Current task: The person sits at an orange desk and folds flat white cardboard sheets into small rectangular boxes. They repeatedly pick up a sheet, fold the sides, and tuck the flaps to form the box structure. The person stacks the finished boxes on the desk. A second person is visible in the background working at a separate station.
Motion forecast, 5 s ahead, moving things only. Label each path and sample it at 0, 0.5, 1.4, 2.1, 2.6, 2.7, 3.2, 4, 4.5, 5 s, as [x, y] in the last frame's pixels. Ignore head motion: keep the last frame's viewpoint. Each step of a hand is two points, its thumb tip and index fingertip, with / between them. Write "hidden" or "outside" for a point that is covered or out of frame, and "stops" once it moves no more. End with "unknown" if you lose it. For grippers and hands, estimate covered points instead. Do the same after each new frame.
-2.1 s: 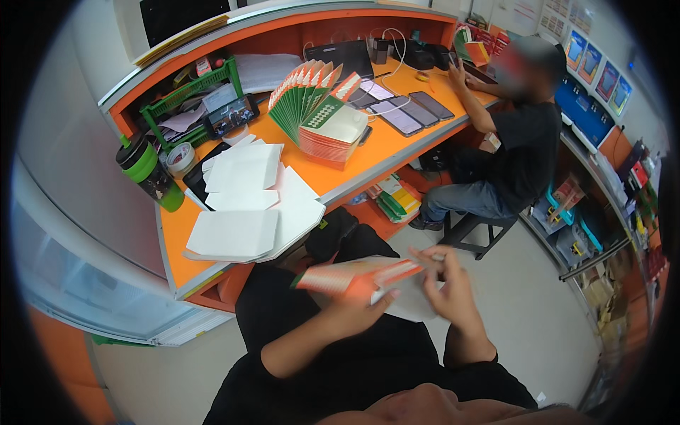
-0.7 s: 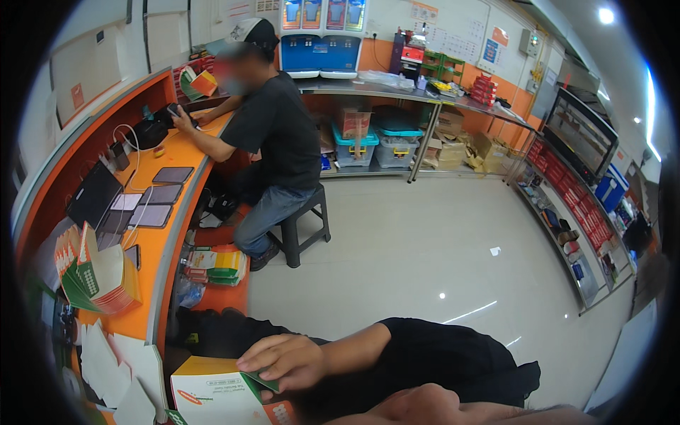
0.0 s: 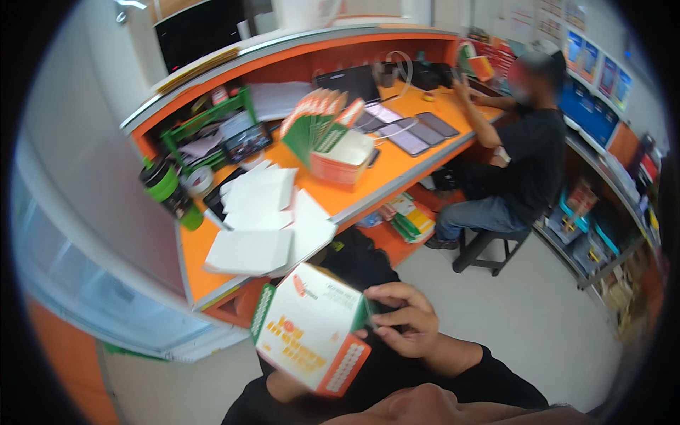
printed cardboard clamshell box: [311, 329] [303, 319] [322, 322] [363, 325] [366, 282] [378, 285] [343, 323] [321, 293] [330, 301] [403, 287]
left hand: [309, 324]/[340, 304] [296, 299]/[334, 287] [296, 309]/[331, 298] [374, 331]/[379, 306] [393, 322]/[386, 300] [389, 322]/[385, 303] [323, 311]/[351, 296] [364, 299]/[362, 294] [376, 301]/[374, 293] [378, 330]/[388, 324]
right hand: [376, 327]/[374, 318] [368, 307]/[365, 302] [380, 314]/[385, 307] [391, 312]/[397, 286] [398, 296]/[390, 278] [401, 294]/[394, 279] [388, 302]/[392, 293] [374, 295]/[374, 296] [380, 306]/[383, 302] [435, 264]/[430, 249]

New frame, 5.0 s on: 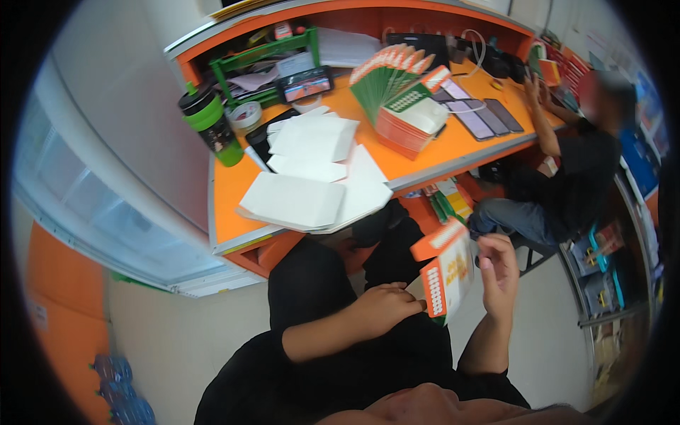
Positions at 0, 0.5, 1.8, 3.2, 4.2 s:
printed cardboard clamshell box: [444, 274] [437, 296] [421, 299] [384, 282] [382, 287]
left hand: [405, 312]/[416, 307] [411, 307]/[414, 297] [412, 272]/[415, 281] [409, 289]/[411, 275] [398, 284]/[397, 272]
right hand: [483, 260]/[483, 244] [453, 272]/[450, 250] [427, 294]/[449, 272] [418, 291]/[427, 282] [411, 287]/[417, 275]

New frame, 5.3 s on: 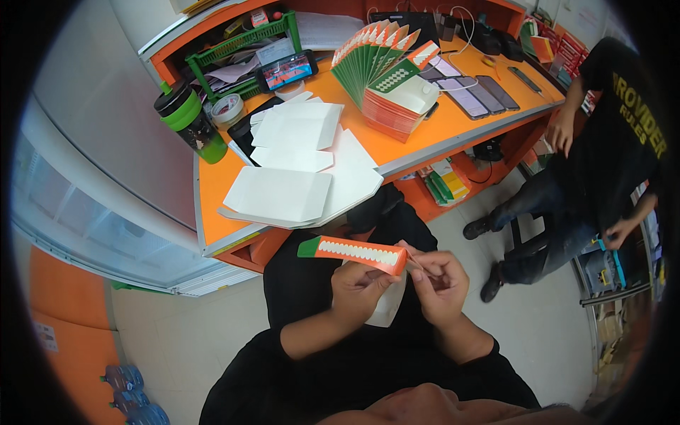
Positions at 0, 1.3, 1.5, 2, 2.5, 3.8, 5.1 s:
printed cardboard clamshell box: [374, 271] [374, 272] [375, 274] [380, 272] [380, 273] [381, 279] [447, 237]
left hand: [393, 278]/[391, 262] [395, 277]/[396, 263] [400, 281]/[402, 264] [405, 282]/[410, 264] [406, 285]/[413, 267] [404, 284]/[411, 265] [437, 319]/[445, 291]
right hand: [412, 273]/[413, 261] [406, 279]/[411, 275] [410, 284]/[416, 280] [412, 290]/[416, 284] [409, 296]/[419, 291] [403, 299]/[413, 294] [486, 259]/[487, 253]

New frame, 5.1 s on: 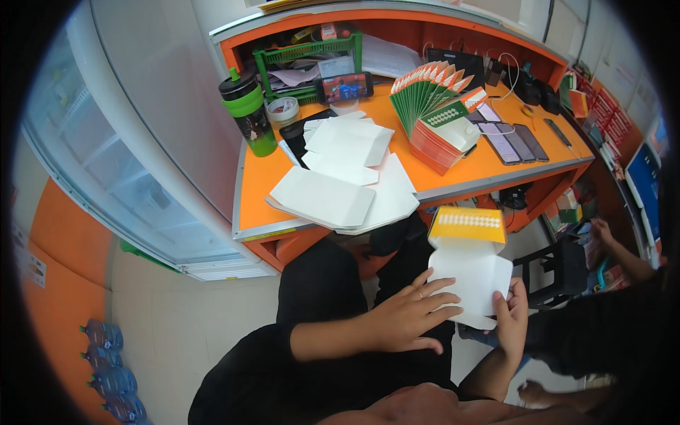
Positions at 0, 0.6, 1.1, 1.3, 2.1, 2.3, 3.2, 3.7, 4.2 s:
printed cardboard clamshell box: [467, 266] [382, 290] [379, 282] [373, 284] [395, 270] [416, 233] [375, 277] [378, 276] [379, 261]
left hand: [444, 339]/[458, 313] [433, 300]/[436, 280] [421, 302]/[424, 286] [417, 304]/[420, 287] [429, 301]/[429, 288] [431, 300]/[427, 290] [432, 299]/[433, 285] [431, 303]/[433, 284] [439, 307]/[441, 288]
right hand: [498, 292]/[499, 287] [449, 296]/[458, 301] [440, 298]/[448, 301] [437, 301]/[444, 300] [444, 310]/[448, 303] [445, 302]/[445, 301] [441, 305]/[442, 298] [437, 309]/[441, 303] [432, 306]/[448, 294]

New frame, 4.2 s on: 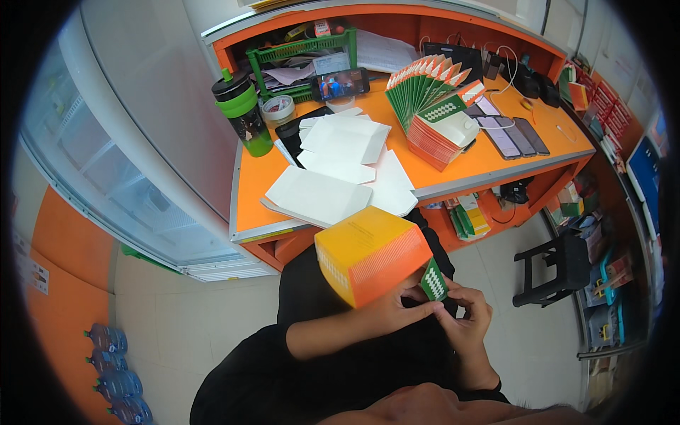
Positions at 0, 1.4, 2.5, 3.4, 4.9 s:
printed cardboard clamshell box: [377, 260] [445, 307] [414, 326] [437, 312] [495, 104]
left hand: [439, 306]/[441, 287] [411, 301]/[428, 275] [429, 302]/[426, 295] [426, 295]/[421, 292] [428, 121]/[397, 59]
right hand: [432, 305]/[448, 293] [486, 308]/[489, 283] [447, 302]/[448, 303] [461, 284]/[456, 284] [473, 115]/[474, 98]

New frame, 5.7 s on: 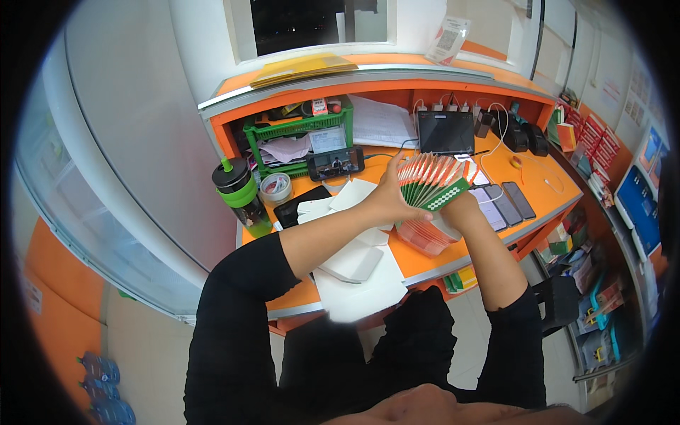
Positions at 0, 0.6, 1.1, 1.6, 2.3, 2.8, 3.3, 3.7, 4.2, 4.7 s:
printed cardboard clamshell box: [446, 202] [442, 217] stops
flat white cardboard box blank: [353, 236] [353, 236] [346, 233] [344, 262] [345, 263] [342, 245] [339, 243] [347, 239] [395, 213] [449, 352]
left hand: [426, 217]/[401, 154] [360, 260]/[366, 209] [309, 268]/[313, 265] [323, 321]/[325, 316] [334, 326]/[336, 320] [337, 314]/[341, 304] [349, 326]/[355, 311] [346, 321]/[358, 306] [356, 321]/[357, 296] [398, 354]/[407, 335]
right hand: [443, 198]/[438, 181] [480, 221]/[483, 205] [483, 275]/[483, 269] [387, 314]/[391, 293] [364, 329]/[361, 302] [378, 302]/[378, 299] [379, 286]/[372, 280] [414, 259]/[408, 249] [482, 249]/[486, 238] [523, 320]/[522, 310]

